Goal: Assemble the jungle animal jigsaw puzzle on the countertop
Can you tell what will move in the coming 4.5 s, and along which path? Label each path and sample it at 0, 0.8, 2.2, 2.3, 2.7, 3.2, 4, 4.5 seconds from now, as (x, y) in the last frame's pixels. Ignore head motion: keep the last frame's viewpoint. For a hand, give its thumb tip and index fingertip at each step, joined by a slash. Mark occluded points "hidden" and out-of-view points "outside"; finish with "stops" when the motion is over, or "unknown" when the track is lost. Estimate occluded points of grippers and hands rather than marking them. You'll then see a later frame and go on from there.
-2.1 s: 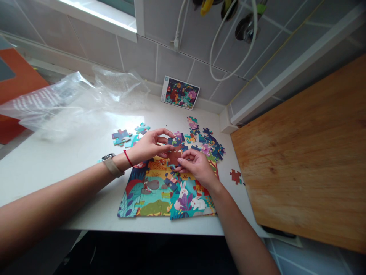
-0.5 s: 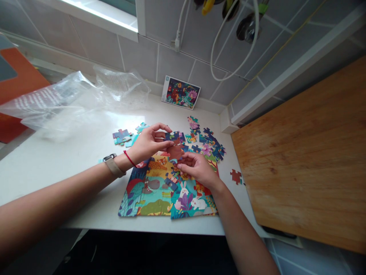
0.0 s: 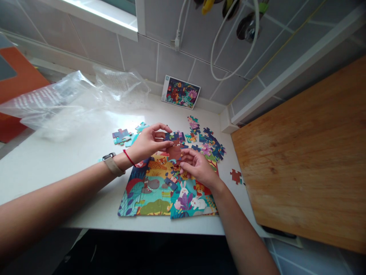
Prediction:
reddish-brown puzzle piece: (175, 154) (176, 153) (187, 143) (188, 142) (190, 140) (189, 141) (193, 151) (194, 162)
dark floral and brown puzzle piece: (172, 138) (173, 140) (173, 138) (173, 138) (175, 140) (173, 142) (172, 147) (171, 147)
left hand: (175, 144)/(170, 134) (175, 139)/(171, 134) (173, 135)/(170, 131) (174, 136)/(171, 132) (175, 141)/(173, 136) (174, 140)/(172, 137) (170, 143)/(171, 143) (169, 141)/(171, 142)
right hand: (178, 164)/(179, 154) (177, 159)/(181, 164) (189, 148)/(187, 156) (190, 148)/(188, 155) (192, 146)/(189, 154) (191, 147)/(189, 154) (198, 150)/(201, 156) (199, 161)/(205, 166)

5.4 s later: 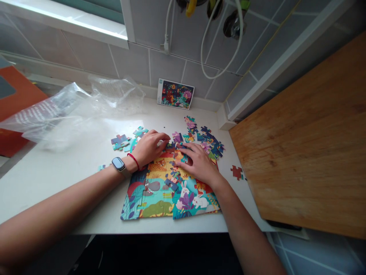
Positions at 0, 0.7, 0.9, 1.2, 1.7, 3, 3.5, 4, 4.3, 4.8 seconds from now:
dark blue puzzle piece: hidden hidden hidden hidden (208, 137) (174, 150) (174, 155) (174, 152) stops
left hand: (167, 141)/(169, 141) (165, 140)/(166, 141) (164, 141)/(166, 141) (166, 142)/(166, 143) (168, 146)/(168, 146) (167, 146)/(167, 141) (174, 160)/(175, 149) (172, 160)/(170, 151) (170, 158)/(171, 147) (163, 150)/(172, 151)
right hand: (178, 162)/(178, 150) (178, 171)/(175, 159) (184, 160)/(181, 153) (223, 137)/(219, 134) (208, 144)/(207, 141) (175, 150)/(174, 145) (181, 148)/(176, 145) (178, 157)/(178, 149) (175, 165)/(177, 149) (177, 165)/(177, 149)

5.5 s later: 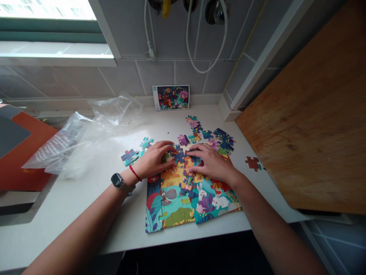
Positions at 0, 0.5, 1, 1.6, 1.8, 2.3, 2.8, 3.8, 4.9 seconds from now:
dark blue puzzle piece: (180, 156) (179, 156) (180, 158) (179, 159) (179, 158) (180, 153) (181, 153) (182, 154) (189, 150)
left hand: (176, 163)/(176, 153) (174, 161)/(175, 152) (176, 166)/(178, 155) (176, 164)/(179, 150) (175, 163)/(178, 151) (177, 159)/(176, 149) (178, 157)/(176, 148) (172, 150)/(175, 146) (174, 154)/(176, 148)
right hand: (189, 170)/(185, 155) (190, 173)/(187, 165) (189, 172)/(182, 160) (189, 169)/(183, 162) (189, 168)/(183, 161) (191, 168)/(185, 151) (189, 170)/(184, 157) (189, 156)/(186, 156) (193, 150)/(193, 148)

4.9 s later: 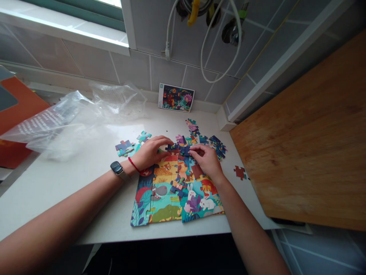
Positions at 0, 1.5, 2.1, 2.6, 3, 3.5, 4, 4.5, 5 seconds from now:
left hand: (171, 152)/(174, 147) (170, 153)/(175, 153) (172, 156)/(175, 153) (177, 168)/(183, 158) (177, 190)/(187, 166) (174, 192)/(183, 179) (162, 174)/(165, 162) (159, 175)/(164, 162) (176, 174)/(182, 162)
right hand: (189, 151)/(189, 150) (187, 155)/(185, 154) (186, 158)/(183, 155) (189, 154)/(184, 151) (198, 154)/(192, 150) (188, 233)/(190, 201) (190, 222)/(190, 201) stops

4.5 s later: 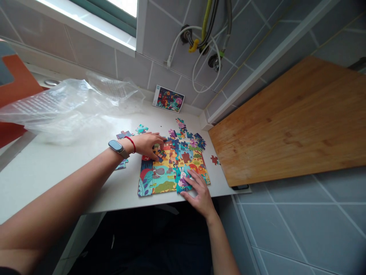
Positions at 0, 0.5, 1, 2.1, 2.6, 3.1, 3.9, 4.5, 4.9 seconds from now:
left hand: (158, 160)/(161, 150) (172, 159)/(176, 151) (168, 147)/(174, 144) (166, 140)/(169, 142) (166, 141)/(168, 143) (167, 142)/(169, 143) (165, 139)/(165, 138) (159, 158)/(161, 149) (158, 157)/(160, 153)
right hand: (182, 192)/(183, 178) (182, 192)/(183, 177) (175, 156)/(174, 144) (174, 157)/(173, 144) (173, 157)/(175, 142) (172, 157)/(173, 143) (176, 150)/(177, 141) (178, 149)/(178, 140) (186, 143)/(182, 139)

